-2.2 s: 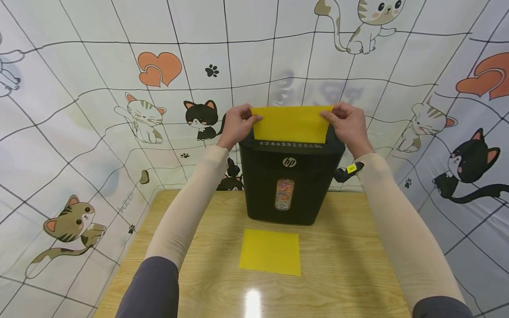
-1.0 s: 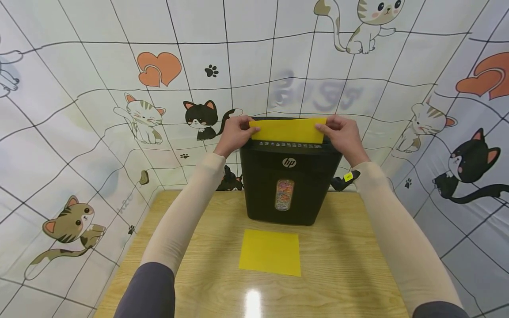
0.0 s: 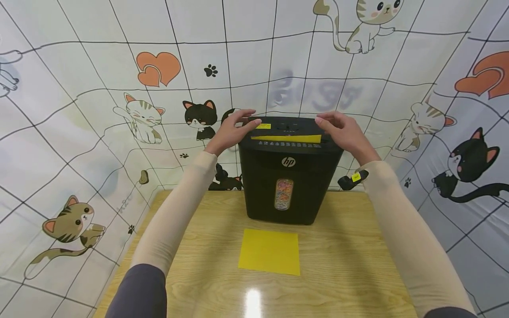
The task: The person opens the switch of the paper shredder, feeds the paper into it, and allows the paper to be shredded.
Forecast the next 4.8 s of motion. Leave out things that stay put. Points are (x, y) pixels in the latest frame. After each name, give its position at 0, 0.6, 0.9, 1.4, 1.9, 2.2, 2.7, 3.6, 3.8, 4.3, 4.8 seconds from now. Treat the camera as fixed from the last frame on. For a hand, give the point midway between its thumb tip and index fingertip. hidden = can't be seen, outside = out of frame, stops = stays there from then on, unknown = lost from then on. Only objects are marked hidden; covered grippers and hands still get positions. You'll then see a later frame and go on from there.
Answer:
left hand: (260, 116) (245, 125) (238, 139) (236, 167) (237, 189) (238, 200) (246, 221) (259, 241) (259, 244) stops
right hand: (320, 119) (329, 128) (336, 141) (343, 162) (339, 185) (333, 199) (321, 219) (290, 244) stops

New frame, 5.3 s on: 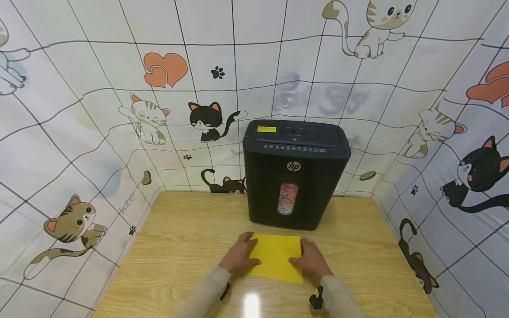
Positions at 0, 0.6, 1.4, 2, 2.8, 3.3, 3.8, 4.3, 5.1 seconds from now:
yellow paper sheet: (274, 258) (274, 256) (277, 238) (279, 222) (283, 198) (286, 182) (289, 169) (297, 148) (303, 121)
left hand: (262, 251) (258, 239) (257, 230) (258, 215) (259, 192) (262, 174) (262, 162) (267, 139) (274, 113)
right hand: (296, 256) (302, 250) (307, 235) (309, 220) (316, 199) (320, 181) (325, 168) (334, 146) (341, 115)

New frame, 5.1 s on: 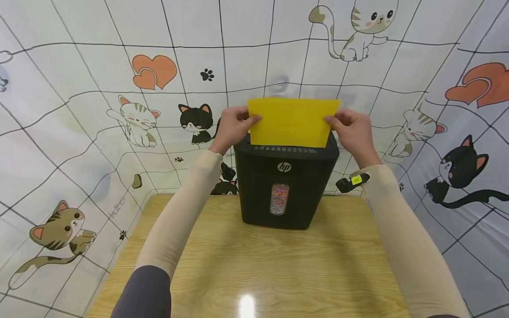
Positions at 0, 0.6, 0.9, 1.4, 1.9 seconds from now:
left hand: (264, 115) (264, 120) (263, 124) stops
right hand: (328, 116) (325, 120) (322, 124) (320, 128) (321, 128)

